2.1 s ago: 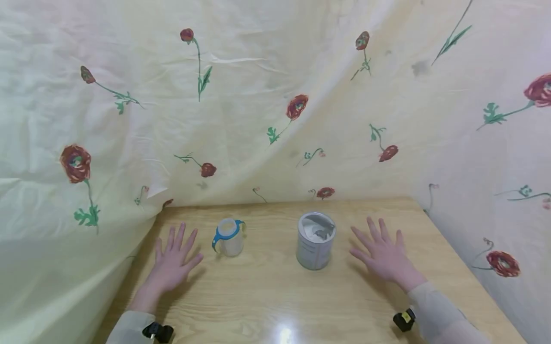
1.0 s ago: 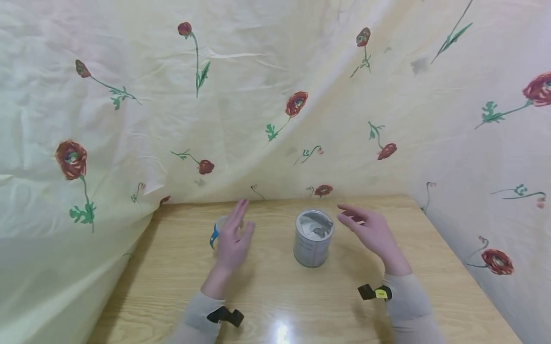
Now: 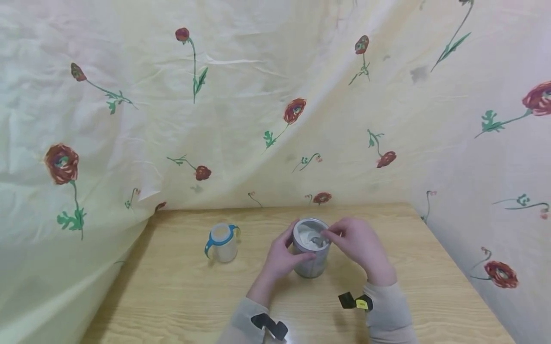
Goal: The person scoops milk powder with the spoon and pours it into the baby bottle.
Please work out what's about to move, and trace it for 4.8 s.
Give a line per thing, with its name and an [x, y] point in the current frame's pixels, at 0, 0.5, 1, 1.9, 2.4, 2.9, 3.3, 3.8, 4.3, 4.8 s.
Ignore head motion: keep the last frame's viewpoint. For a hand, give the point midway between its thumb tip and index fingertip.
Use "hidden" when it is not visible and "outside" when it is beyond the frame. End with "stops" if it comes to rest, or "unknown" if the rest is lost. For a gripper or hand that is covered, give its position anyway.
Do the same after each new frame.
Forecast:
metal measuring spoon: [320, 237] [318, 240] [316, 238] [325, 237] [328, 234] [331, 227] stops
right hand: [333, 236] [329, 237] [331, 233] [347, 233] [350, 228] stops

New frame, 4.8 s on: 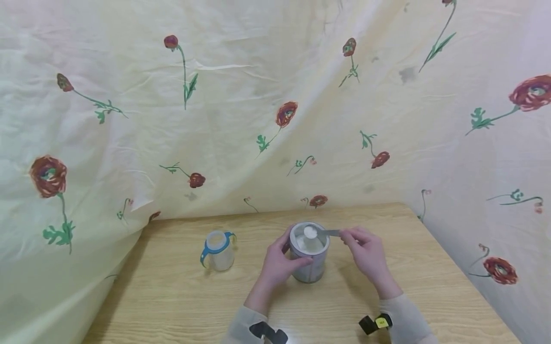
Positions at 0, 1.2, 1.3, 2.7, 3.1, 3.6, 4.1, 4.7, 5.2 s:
metal measuring spoon: [325, 232] [318, 224] [310, 223] [240, 234] [238, 236] [238, 238] [238, 239] [236, 242] [236, 245]
left hand: [313, 241] [271, 228] [252, 227] [227, 242] [228, 244] [229, 244] [230, 244] stops
right hand: [349, 232] [343, 233] [335, 234] [260, 242] [259, 243] [257, 245] [256, 245] [253, 248] [252, 250]

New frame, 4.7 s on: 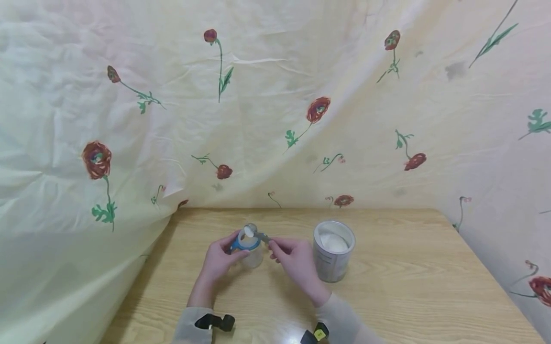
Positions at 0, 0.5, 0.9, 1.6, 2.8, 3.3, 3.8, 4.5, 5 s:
metal measuring spoon: [261, 236] [260, 239] [259, 238] [258, 238] [261, 240] [261, 240] [269, 231] [315, 215] [344, 226]
left hand: [255, 240] [255, 241] [256, 241] [255, 241] [255, 241] [255, 241] [255, 241] [252, 224] [304, 229]
right hand: [277, 243] [276, 245] [275, 247] [275, 247] [277, 246] [279, 245] [289, 236] [339, 221] [369, 228]

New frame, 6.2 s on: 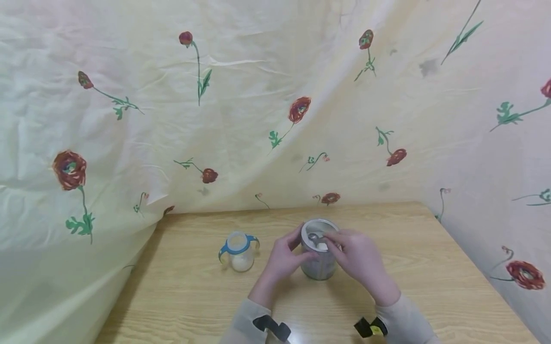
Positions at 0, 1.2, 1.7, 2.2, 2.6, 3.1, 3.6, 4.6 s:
metal measuring spoon: [322, 239] [335, 235] [337, 235] stops
right hand: [334, 239] [358, 230] [362, 233] stops

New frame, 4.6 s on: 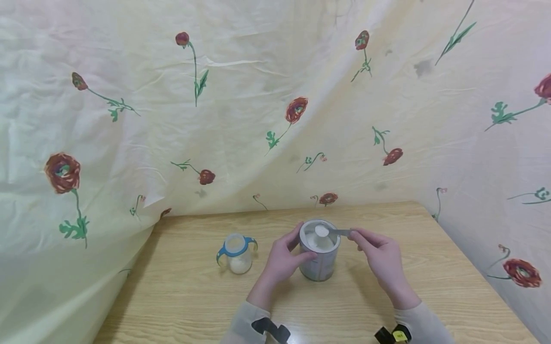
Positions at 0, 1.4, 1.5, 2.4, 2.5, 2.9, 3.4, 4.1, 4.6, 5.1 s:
metal measuring spoon: [336, 231] [322, 226] [320, 224] [276, 222] [267, 224] [250, 228] [250, 231] [248, 235] [246, 240] [245, 240]
left hand: [319, 236] [299, 233] [293, 232] [235, 233] [234, 236] [234, 242] [240, 242] stops
right hand: [362, 230] [346, 227] [344, 226] [303, 227] [295, 228] [275, 231] [274, 233] [271, 235] [264, 243] [263, 243]

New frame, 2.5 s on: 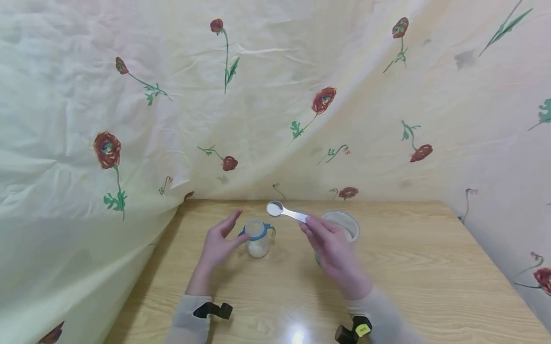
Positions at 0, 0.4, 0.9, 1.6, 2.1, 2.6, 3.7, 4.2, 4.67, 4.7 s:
metal measuring spoon: [288, 213] [271, 216] [271, 219] [268, 223] [267, 227] stops
left hand: [254, 222] [254, 229] [260, 229] stops
right hand: [315, 219] [295, 221] [294, 222] [290, 225] [283, 231] stops

